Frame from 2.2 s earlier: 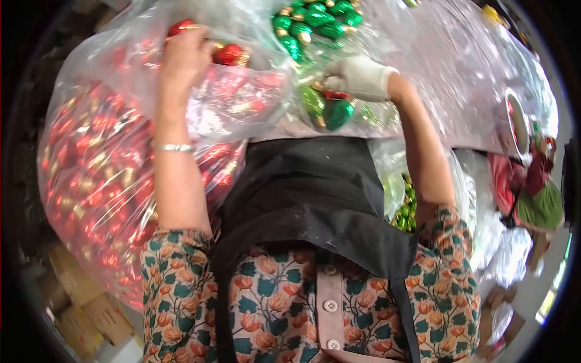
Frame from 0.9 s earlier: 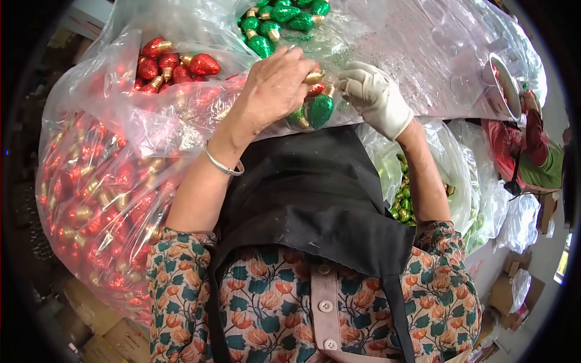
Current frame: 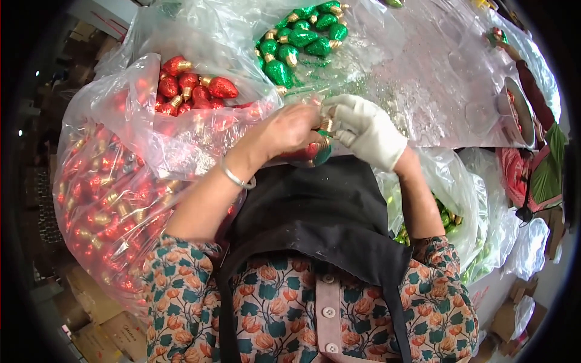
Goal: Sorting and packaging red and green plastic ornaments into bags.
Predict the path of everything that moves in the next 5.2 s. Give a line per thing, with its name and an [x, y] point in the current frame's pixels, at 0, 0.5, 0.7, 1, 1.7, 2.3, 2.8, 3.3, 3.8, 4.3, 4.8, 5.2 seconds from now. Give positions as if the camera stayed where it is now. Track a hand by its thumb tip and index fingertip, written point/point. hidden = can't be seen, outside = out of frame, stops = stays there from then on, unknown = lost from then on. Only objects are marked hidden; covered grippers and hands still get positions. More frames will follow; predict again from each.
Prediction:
clear plastic tub: [309, 136] [311, 132] [306, 134] [309, 139] [306, 149] [297, 139] [310, 143] [320, 133] [313, 135] [307, 136] stops
green glitter bulb ornament: hidden hidden [312, 42] [321, 119] [297, 119] [296, 113] [295, 115] [294, 116] [289, 118] [291, 120] [295, 112] [288, 113]
lime glitter bulb ornament: hidden hidden hidden hidden hidden hidden hidden hidden hidden hidden [426, 169] [302, 106]
left hand: [321, 140]/[319, 124] [308, 158]/[305, 145] [304, 154]/[307, 139] [302, 152]/[305, 143] [294, 154]/[305, 145] [290, 155]/[303, 149] [298, 153]/[303, 140] [292, 154]/[294, 136] [296, 160]/[295, 146] [298, 158]/[286, 155] [303, 148]/[295, 141] [304, 152]/[294, 148]
right hand: [338, 122]/[335, 109] [291, 47]/[303, 41] [312, 49]/[311, 41] [331, 131]/[320, 99] [311, 122]/[303, 111] [302, 129]/[296, 120] [300, 125]/[292, 119] [419, 190]/[426, 182] [410, 183]/[414, 179] [413, 190]/[416, 189] [427, 191]/[427, 196] [328, 112]/[337, 106]

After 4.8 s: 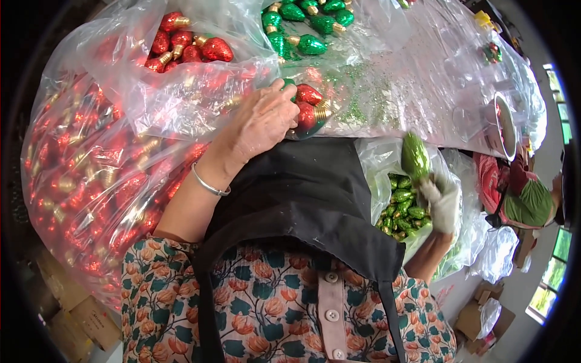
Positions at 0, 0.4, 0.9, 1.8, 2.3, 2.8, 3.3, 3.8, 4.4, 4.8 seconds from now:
green glitter bulb ornament: [287, 88] [277, 90] [287, 86] [284, 90] [284, 85] [290, 75] [291, 85] stops
lime glitter bulb ornament: [415, 159] [300, 80] [311, 89] [322, 97] [322, 92] [322, 88] stops
red glitter bulb ornament: hidden hidden hidden hidden hidden hidden hidden [196, 50] [332, 67] [309, 66]
lime glitter bulb ornament: hidden hidden hidden hidden hidden hidden hidden hidden [409, 190] [343, 61]
left hand: [296, 123]/[289, 113] [296, 128]/[287, 122] [296, 120]/[294, 110] [295, 130]/[300, 118] [291, 124]/[296, 114] [291, 111]/[300, 95] [181, 42]/[175, 25] [210, 67]/[196, 54] [318, 77]/[340, 42] [308, 67]/[319, 44]
right hand: [416, 180]/[414, 185] [328, 89]/[337, 85] [327, 91]/[332, 86] [326, 90]/[311, 78] [319, 97]/[313, 91] [310, 86]/[313, 81] [409, 179]/[411, 179] [379, 202]/[384, 206] [405, 191]/[418, 188] [340, 72]/[365, 47]

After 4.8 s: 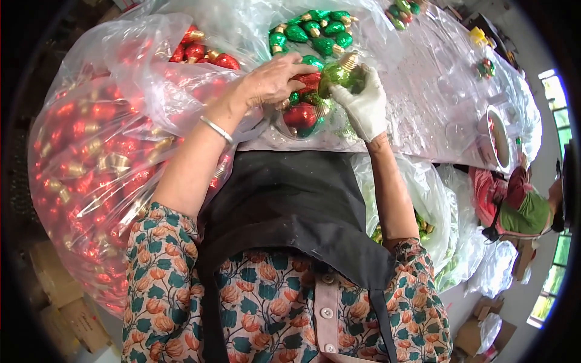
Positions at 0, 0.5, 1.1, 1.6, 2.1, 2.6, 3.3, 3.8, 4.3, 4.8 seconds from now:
clear plastic tub: [304, 109] [304, 109] [304, 109] [304, 109] [304, 109] [305, 110] [307, 117] [306, 113] [301, 119] [295, 122]
red glitter bulb ornament: [308, 82] [293, 82] [302, 82] [290, 80] [293, 79] [309, 77] [305, 75] [311, 77] hidden hidden
lime glitter bulb ornament: [338, 77] [315, 95] [325, 66] [296, 109] [293, 104] [296, 98] [298, 99] hidden hidden hidden
green glitter bulb ornament: hidden hidden hidden hidden [311, 44] [321, 42] [322, 90] [319, 97] [313, 96] [331, 103]
left hand: [306, 83]/[316, 62] [295, 91]/[297, 70] [300, 90]/[301, 70] [291, 90]/[295, 71] [291, 88]/[292, 68] [298, 102]/[298, 76] [296, 102]/[309, 75] [313, 104]/[319, 75] [302, 101]/[309, 78] [310, 104]/[315, 78]
right hand: [335, 87]/[358, 65] [320, 106]/[318, 67] [328, 80]/[340, 35] [300, 99]/[300, 76] [318, 100]/[323, 93] [318, 44]/[320, 39] [333, 61]/[332, 62] [330, 78]/[335, 75] [311, 102]/[321, 91] [296, 135]/[309, 113]

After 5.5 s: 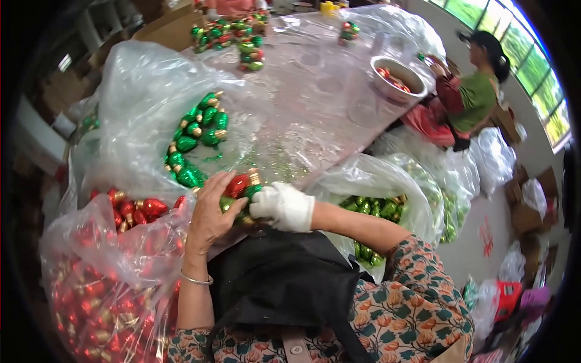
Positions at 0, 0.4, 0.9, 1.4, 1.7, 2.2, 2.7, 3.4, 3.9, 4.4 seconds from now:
clear plastic tub: [241, 205] [300, 119] [254, 64] stops
red glitter bulb ornament: [238, 185] [305, 96] hidden hidden hidden hidden hidden hidden hidden hidden
lime glitter bulb ornament: [231, 207] [289, 103] hidden hidden hidden hidden hidden hidden hidden hidden
clear plastic tub: hidden hidden hidden hidden [260, 180] [238, 198] [235, 196] [229, 191] stops
large clear bag of red ornaments: [109, 281] [109, 281] [109, 281] [109, 281] [109, 281] [134, 314] [118, 327] [112, 302] [106, 301] [106, 301]
large clear bag of green ornaments: [150, 118] [150, 118] [150, 118] [150, 118] [150, 118] [150, 118] [150, 118] [150, 118] [160, 116] [162, 125]
left hand: [238, 203]/[232, 174] [209, 201]/[202, 189] [211, 204]/[205, 195] [214, 197]/[208, 188] [158, 181]/[153, 175] [63, 288]/[55, 299] [95, 197]/[89, 195] [120, 194]/[118, 186] [168, 143]/[164, 138] [147, 128]/[142, 117]
right hand: [266, 221]/[260, 213] [307, 119]/[310, 118] [264, 59]/[265, 52] [320, 78]/[325, 73] [270, 166]/[267, 159] [251, 191]/[242, 175] [194, 269]/[172, 256] [217, 133]/[214, 128] [189, 112]/[192, 103] [176, 138]/[173, 133]

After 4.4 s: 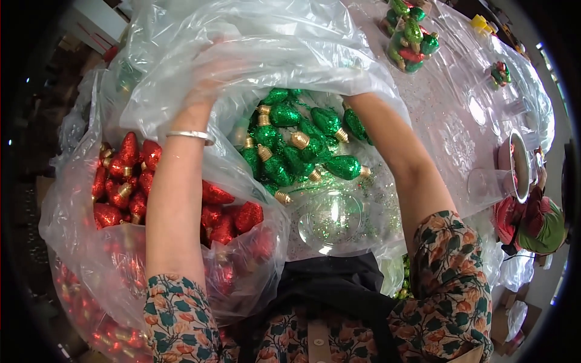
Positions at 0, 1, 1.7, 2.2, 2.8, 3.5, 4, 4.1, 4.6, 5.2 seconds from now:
clear plastic tub: [331, 221] [331, 221] [331, 221] [331, 221] [331, 221] [331, 221] [331, 221] [331, 221] [331, 221] [342, 233]
large clear bag of green ornaments: [259, 54] [222, 62] [254, 74] [252, 66] [229, 93] [212, 133] stops
green glitter bulb ornament: hidden hidden hidden hidden [304, 71] [357, 120] [335, 221] stops
red glitter bulb ornament: hidden hidden hidden hidden hidden [226, 196] [233, 176] [217, 174] [350, 231] [352, 246]
left hand: [240, 61]/[237, 42] [252, 94]/[240, 68] [212, 79]/[220, 69] [273, 125]/[278, 73] [267, 75]/[269, 39] [225, 179]/[213, 174] [247, 182]/[238, 161] [237, 184]/[223, 158] [354, 251]/[363, 227] [321, 250]/[324, 241]
right hand: [279, 93]/[274, 78] [279, 40]/[266, 22] [331, 59]/[329, 46] [323, 45]/[321, 34] [304, 81]/[310, 64] [387, 169]/[391, 139] [425, 260]/[430, 247] [440, 268]/[443, 262] [390, 285]/[394, 283] [401, 283]/[405, 277]

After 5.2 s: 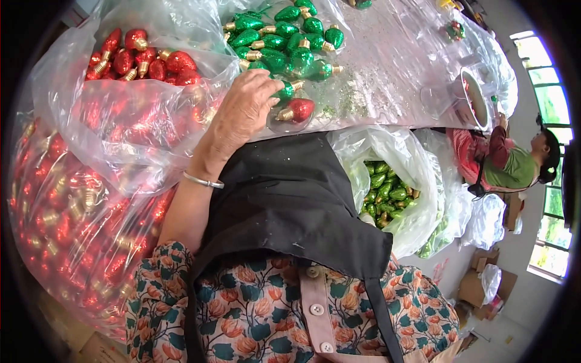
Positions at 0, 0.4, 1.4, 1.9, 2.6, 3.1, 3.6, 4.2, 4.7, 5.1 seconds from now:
lime glitter bulb ornament: hidden [386, 87] [274, 102] [301, 111] stops
green glitter bulb ornament: hidden hidden hidden hidden hidden hidden hidden [342, 61] [340, 147] [333, 132]
red glitter bulb ornament: [180, 63] [180, 63] [180, 63] [180, 63] [180, 63] [180, 63] [179, 65] [178, 68] [220, 46] [277, 27]
left hand: [271, 100]/[274, 86] [266, 95]/[270, 86] [263, 97]/[267, 88] [264, 99]/[271, 89] [268, 102]/[274, 91] [272, 98]/[276, 89] [229, 57]/[230, 33] [172, 82]/[178, 70] [202, 85]/[201, 80] [271, 51]/[272, 20]
right hand: [367, 211]/[371, 205] [387, 97]/[403, 70] [287, 84]/[297, 82] [278, 102]/[275, 95] [283, 108]/[278, 99] [298, 92]/[293, 79] [338, 60]/[338, 62] [343, 42]/[345, 42] [330, 129]/[332, 102] [317, 112]/[327, 101]

